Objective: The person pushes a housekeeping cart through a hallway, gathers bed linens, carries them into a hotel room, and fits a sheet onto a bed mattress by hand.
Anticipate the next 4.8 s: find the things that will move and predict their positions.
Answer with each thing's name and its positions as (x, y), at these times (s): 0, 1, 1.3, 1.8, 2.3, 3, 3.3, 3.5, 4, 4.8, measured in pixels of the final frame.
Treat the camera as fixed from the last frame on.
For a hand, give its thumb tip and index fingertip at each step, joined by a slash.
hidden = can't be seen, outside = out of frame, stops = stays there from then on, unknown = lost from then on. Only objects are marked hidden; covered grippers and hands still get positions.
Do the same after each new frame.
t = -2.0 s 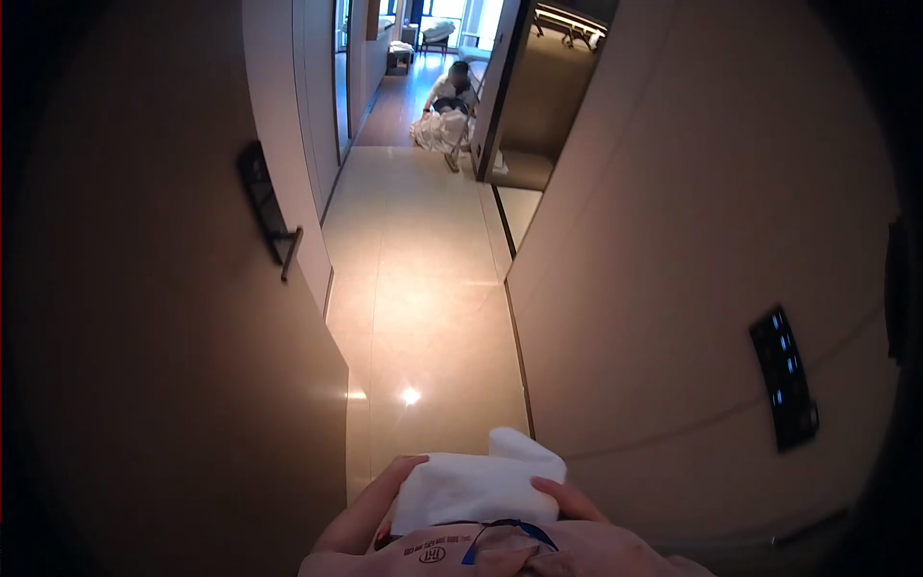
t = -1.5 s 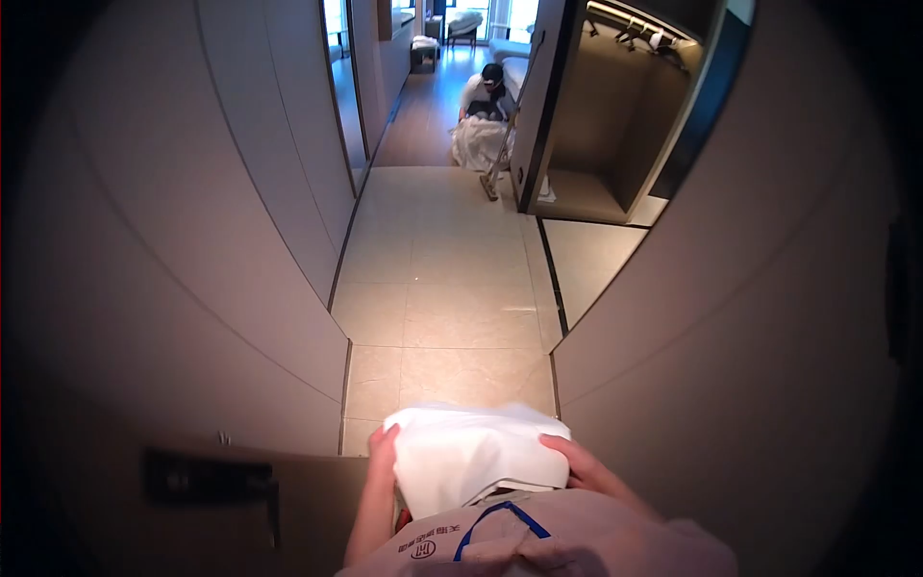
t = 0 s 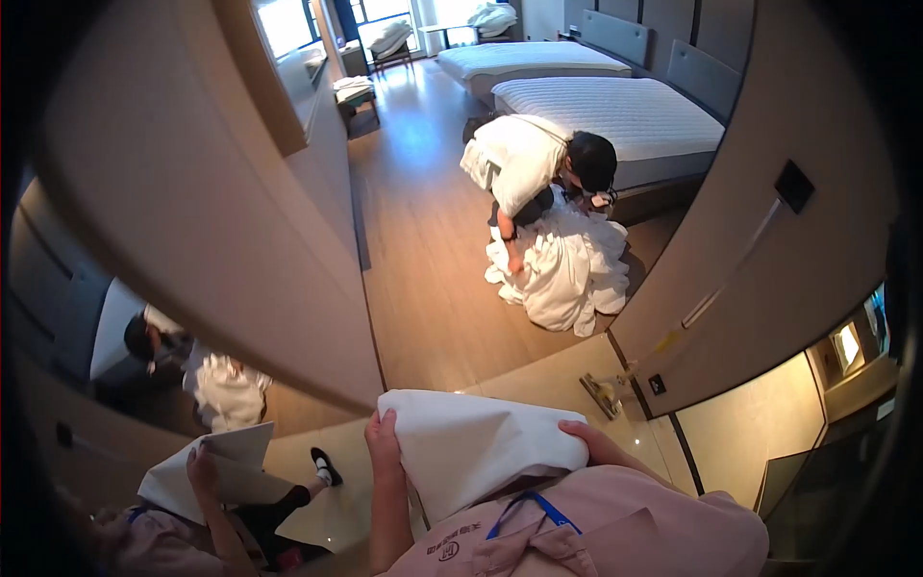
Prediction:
folded white pillowcases: (479, 444) (398, 146) (377, 116) (402, 92) (386, 72) (375, 58) (358, 74) (358, 91) (357, 82) (357, 70)
white bed sheet: hidden hidden hidden hidden (346, 93) (346, 93) (346, 93) (346, 93) (346, 93) (344, 73)
stack of folded white linens: (352, 87) (352, 87) (352, 87) (352, 87) (352, 87) (352, 87) (352, 87) (352, 87) (355, 86) (350, 67)
left hand: (390, 411)/(398, 407) (363, 108)/(366, 109) (345, 96)/(348, 97) (380, 65)/(383, 66) (363, 59)/(364, 60) (352, 48)/(353, 49) (341, 66)/(339, 69) (342, 88)/(337, 93) (345, 79)/(346, 82) (342, 66)/(341, 69)
right hand: (561, 423)/(541, 429) (423, 97)/(416, 105) (391, 71)/(390, 78) (415, 60)/(413, 67) (394, 43)/(393, 48) (375, 34)/(375, 37) (366, 57)/(367, 60) (370, 74)/(370, 76) (343, 80)/(340, 82) (349, 62)/(348, 62)

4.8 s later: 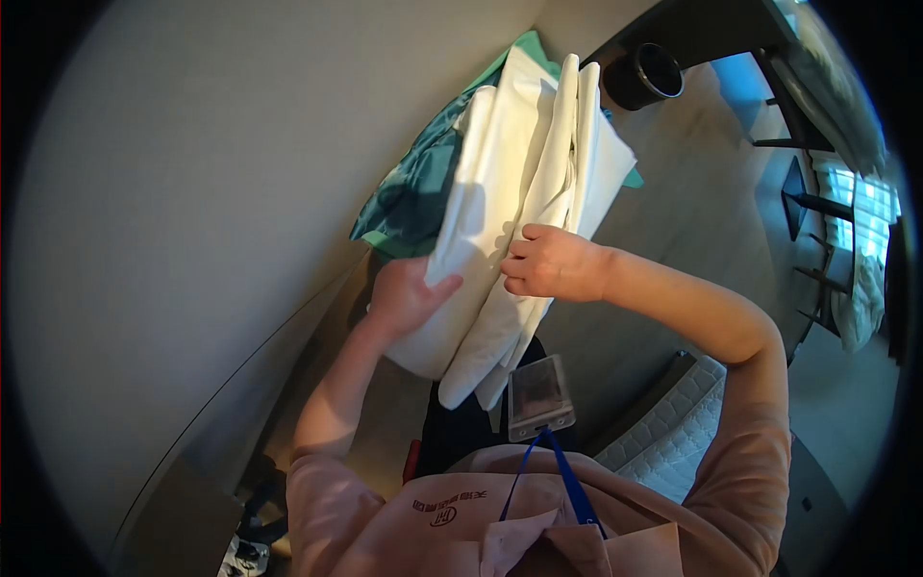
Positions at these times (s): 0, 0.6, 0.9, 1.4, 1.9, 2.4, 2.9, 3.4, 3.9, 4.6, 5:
folded white pillowcases: (594, 180) (564, 515) stops
white bed sheet: (469, 231) (319, 425) (369, 427) (605, 482) outside outside outside outside outside outside outside
folded white bed sheet: (450, 231) (310, 440) (435, 504) (625, 572) outside outside outside outside outside outside hidden
stack of folded white linens: (537, 231) (434, 234) (391, 210) hidden hidden hidden hidden hidden hidden hidden hidden
left hand: (454, 282)/(442, 261) outside outside/(373, 566) (506, 543)/(519, 525) outside outside outside outside outside outside outside/(586, 575)
right hand: (532, 281)/(526, 279) (426, 185)/(406, 166) (389, 422)/(376, 391) (564, 537)/(559, 517) outside outside outside outside outside outside outside

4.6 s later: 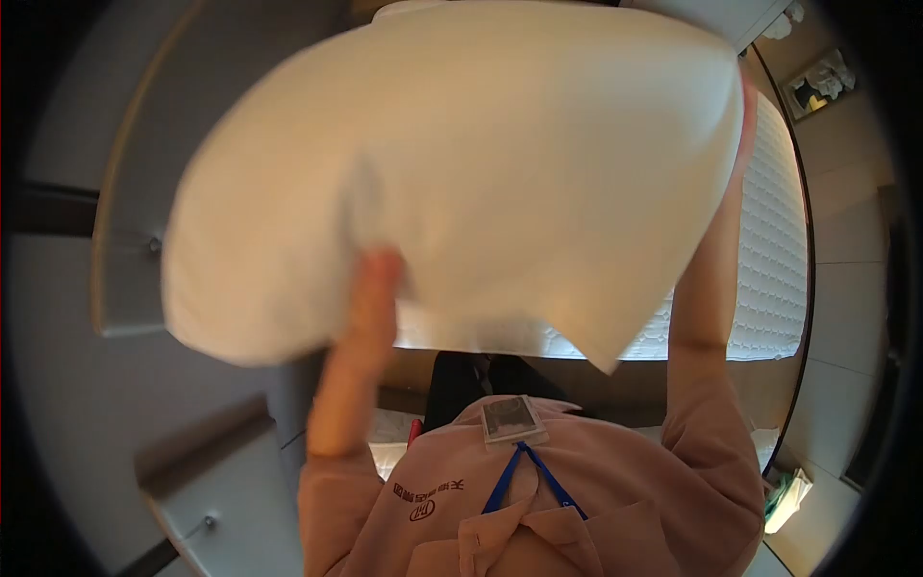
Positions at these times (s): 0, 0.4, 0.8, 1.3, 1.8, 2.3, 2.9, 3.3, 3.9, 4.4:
white bed sheet: (461, 180) (494, 214) (489, 213) (487, 221) (544, 232) (541, 242) (536, 245) (531, 247) (517, 236) (562, 244)
left hand: (411, 245)/(398, 218) (443, 315)/(447, 329) (418, 268)/(429, 279) (432, 263)/(436, 268) (445, 290)/(436, 286) (481, 255)/(484, 268) (502, 250)/(515, 264) (486, 257)/(494, 266) (245, 246)/(248, 251) (188, 149)/(186, 163)
right hand: (730, 82)/(708, 59) (530, 260)/(541, 245) (437, 297)/(441, 293) (482, 278)/(478, 283) (650, 335)/(650, 328) (528, 292)/(527, 284) (522, 300)/(520, 275) (547, 299)/(538, 290) (377, 339)/(369, 333) (775, 278)/(770, 265)

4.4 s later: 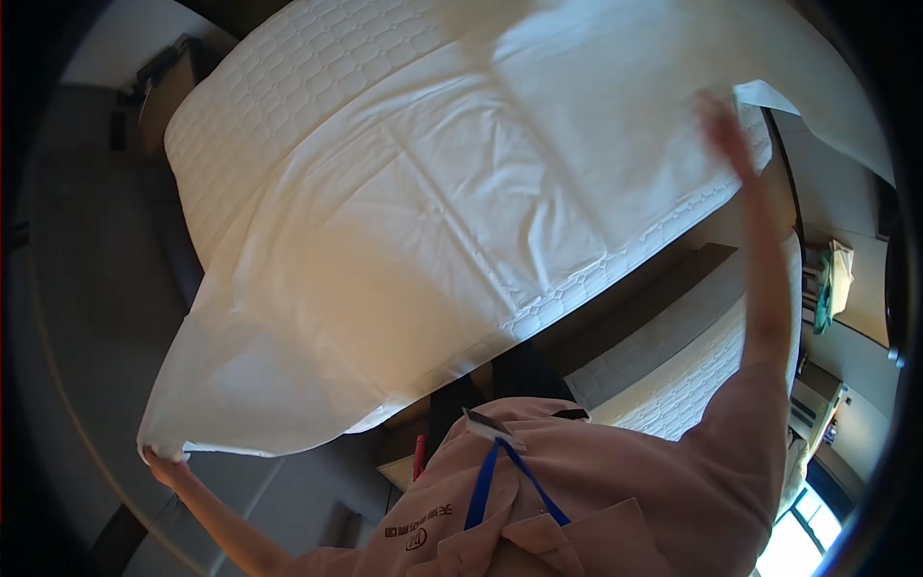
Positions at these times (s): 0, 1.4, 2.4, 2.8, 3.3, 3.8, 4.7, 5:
white bed sheet: (461, 224) (218, 308) (311, 238) (237, 268) (185, 337) (320, 360) (286, 399) (281, 410)
left hand: (143, 442)/(151, 442) (177, 409)/(169, 391) (298, 391)/(302, 396) (276, 352)/(262, 356) (237, 341)/(227, 323) (375, 467)/(377, 467) (333, 400)/(344, 383) (364, 400)/(372, 386)
right hand: (715, 130)/(699, 116) (403, 166)/(410, 175) (518, 237)/(540, 236) (252, 187)/(251, 175) (280, 355)/(273, 353) (523, 384)/(517, 377) (393, 421)/(388, 416) (307, 423)/(303, 427)

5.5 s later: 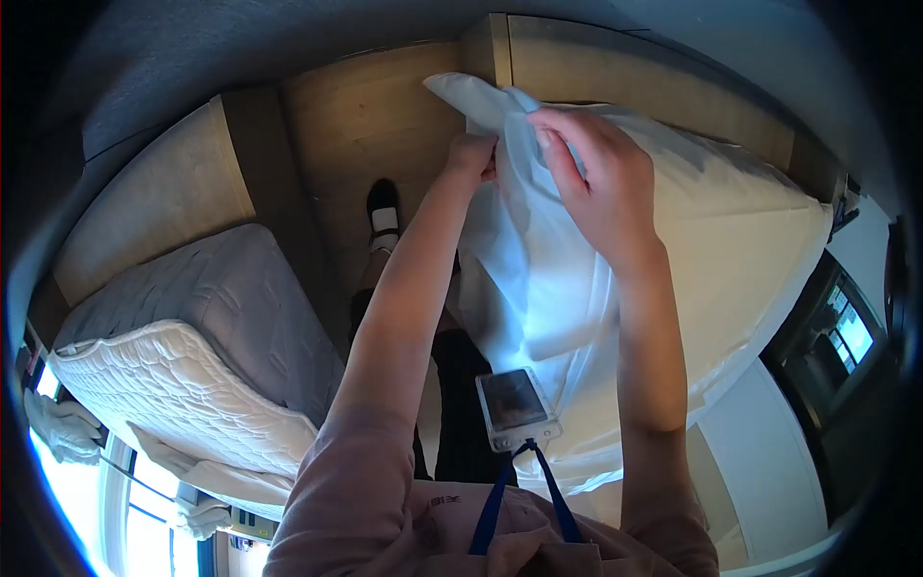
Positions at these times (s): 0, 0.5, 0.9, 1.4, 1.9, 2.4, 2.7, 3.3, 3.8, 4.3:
white bed sheet: (663, 274) (624, 258) (649, 290) (644, 298) (682, 319) (764, 288) (702, 336) (555, 299) (555, 299) (563, 500)
left hand: (498, 126)/(496, 150) (490, 137)/(491, 150) (340, 173)/(348, 186) (491, 117)/(487, 121) (522, 160)/(538, 175) (607, 106)/(612, 127) (467, 102)/(458, 105) (533, 482)/(538, 473) (543, 526)/(546, 521) (554, 508)/(558, 500)
right hand: (550, 136)/(546, 127) (504, 111)/(504, 98) (458, 203)/(463, 191) (603, 108)/(594, 82) (630, 179)/(648, 185) (656, 211)/(660, 224) (634, 169)/(609, 171) (469, 527)/(466, 522) (436, 525)/(437, 520) (409, 542)/(407, 538)

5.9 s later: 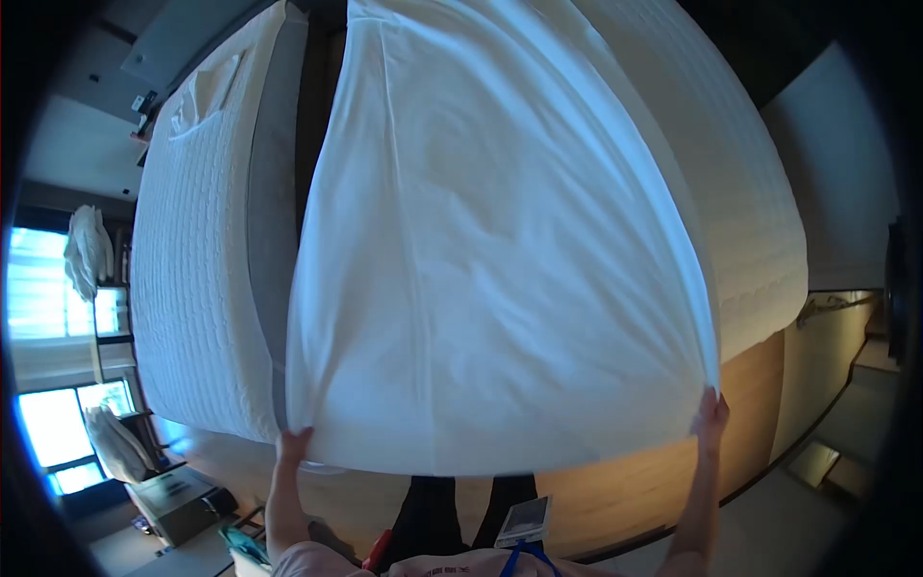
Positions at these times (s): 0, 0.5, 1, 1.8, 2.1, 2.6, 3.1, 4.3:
white bed sheet: (490, 252) (489, 216) (433, 234) (457, 268) (480, 295) (507, 296) (549, 318) (652, 73)
left hand: (311, 427)/(308, 433) (412, 407)/(429, 412) (365, 437)/(371, 451) (367, 252)/(374, 240) (396, 306)/(404, 299) (453, 351)/(465, 347) (458, 415)/(461, 413) (683, 366)/(670, 358)
right hand: (705, 387)/(697, 393) (552, 466)/(558, 459) (433, 453)/(429, 451) (479, 418)/(489, 414) (482, 429)/(491, 429) (477, 436)/(485, 439) (497, 454)/(503, 460) (757, 185)/(724, 201)

